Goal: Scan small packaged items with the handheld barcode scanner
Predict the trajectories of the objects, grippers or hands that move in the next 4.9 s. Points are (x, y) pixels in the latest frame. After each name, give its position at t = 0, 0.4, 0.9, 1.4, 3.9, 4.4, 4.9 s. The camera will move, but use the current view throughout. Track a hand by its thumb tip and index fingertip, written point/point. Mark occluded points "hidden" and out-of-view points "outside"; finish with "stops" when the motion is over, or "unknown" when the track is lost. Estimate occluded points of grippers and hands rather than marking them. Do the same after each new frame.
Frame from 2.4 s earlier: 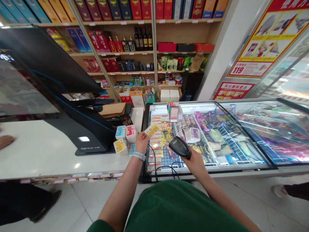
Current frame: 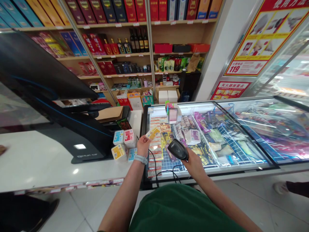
black handheld barcode scanner: (178, 150) (178, 150) (178, 151) (181, 151) (199, 151) (198, 152) (188, 152)
small clear box with yellow label: (153, 133) (153, 133) (154, 133) (159, 138) hidden hidden (191, 139)
left hand: (152, 139)/(149, 136) (153, 139)/(149, 136) (153, 139)/(149, 137) (161, 143)/(156, 139) unknown
right hand: (184, 158)/(182, 152) (183, 158)/(181, 152) (183, 158)/(182, 152) (186, 160)/(184, 153) (204, 158)/(202, 152) (203, 159)/(201, 154) (192, 159)/(192, 155)

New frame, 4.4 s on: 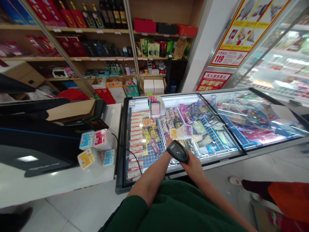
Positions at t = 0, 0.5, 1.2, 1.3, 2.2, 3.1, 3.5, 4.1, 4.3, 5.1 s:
black handheld barcode scanner: (178, 152) (168, 153) (162, 152) (161, 152) (157, 154) (159, 153) stops
small clear box with blue label: (109, 157) (109, 157) (108, 157) (109, 157) (110, 158) (125, 152) (127, 153) (129, 154) (128, 153) (132, 140)
right hand: (182, 160)/(181, 154) (171, 161)/(171, 156) (165, 161)/(166, 153) (165, 161)/(165, 153) (163, 162)/(161, 156) (164, 162)/(162, 154) (164, 161)/(163, 154) (165, 163)/(164, 155) (166, 163)/(164, 157) (166, 164)/(164, 159)

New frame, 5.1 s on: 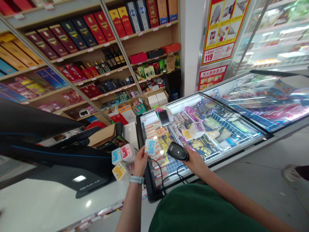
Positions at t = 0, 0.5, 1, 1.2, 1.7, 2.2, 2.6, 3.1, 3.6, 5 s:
black handheld barcode scanner: (178, 151) (178, 153) (183, 151) (185, 151) (185, 150) (185, 150) (181, 151) (181, 153) (183, 155) (183, 154)
small clear box with blue label: (151, 147) (154, 145) (168, 129) (169, 127) (169, 126) (163, 137) (155, 142) stops
left hand: (148, 152)/(147, 146) (151, 149)/(151, 145) (165, 129)/(165, 127) (166, 128)/(166, 124) (167, 127)/(167, 124) (160, 138)/(160, 136) (151, 147)/(151, 140) stops
right hand: (185, 159)/(182, 155) (185, 161)/(182, 155) (191, 158)/(188, 154) (193, 158)/(190, 154) (193, 158)/(190, 153) (191, 157)/(189, 152) (186, 158)/(185, 154) (186, 160)/(185, 156) (189, 162)/(188, 159) (189, 163)/(188, 157)

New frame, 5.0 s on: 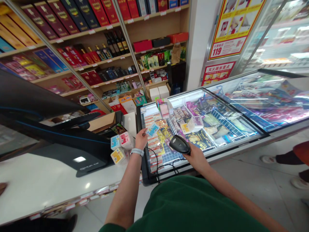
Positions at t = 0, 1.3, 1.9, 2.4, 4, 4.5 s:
black handheld barcode scanner: (180, 144) (179, 144) (181, 145) (185, 145) (191, 142) (187, 142)
small clear box with blue label: (153, 130) (153, 130) (155, 133) (170, 133) (185, 127) (185, 128)
left hand: (147, 135)/(148, 129) (148, 136)/(148, 129) (153, 138)/(152, 135) (171, 137)/(168, 136) (186, 132)/(184, 130) unknown
right hand: (185, 152)/(184, 147) (184, 152)/(183, 147) (185, 152)/(185, 148) (189, 152)/(187, 146) (196, 149)/(195, 146) (190, 149)/(189, 145)

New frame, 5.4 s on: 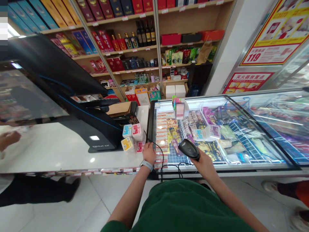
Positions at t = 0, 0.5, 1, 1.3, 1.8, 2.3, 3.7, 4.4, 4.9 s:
small clear box with pink-red label: (140, 147) (140, 148) (142, 147) (143, 147) (149, 148) (158, 150) (159, 151) (158, 156) (157, 142)
left hand: (153, 149)/(153, 143) (145, 155)/(144, 146) (143, 156)/(146, 148) (144, 157)/(146, 150) (145, 153)/(149, 147) (153, 152)/(156, 148) (162, 154)/(158, 143) (155, 159)/(155, 156) (158, 147)/(156, 142)

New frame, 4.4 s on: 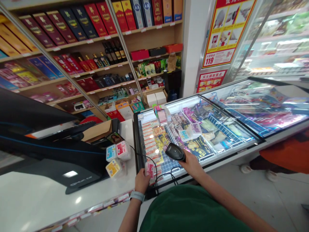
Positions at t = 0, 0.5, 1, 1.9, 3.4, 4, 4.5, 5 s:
small clear box with pink-red label: (150, 169) (145, 155) (145, 145) (148, 140) (148, 138) (148, 138) (148, 138) (150, 140)
left hand: (148, 175)/(147, 171) (147, 161)/(144, 155) (145, 151)/(142, 145) (144, 145)/(143, 140) (145, 144)/(144, 139) (144, 143)/(143, 138) (145, 144)/(143, 139) (148, 145)/(146, 142)

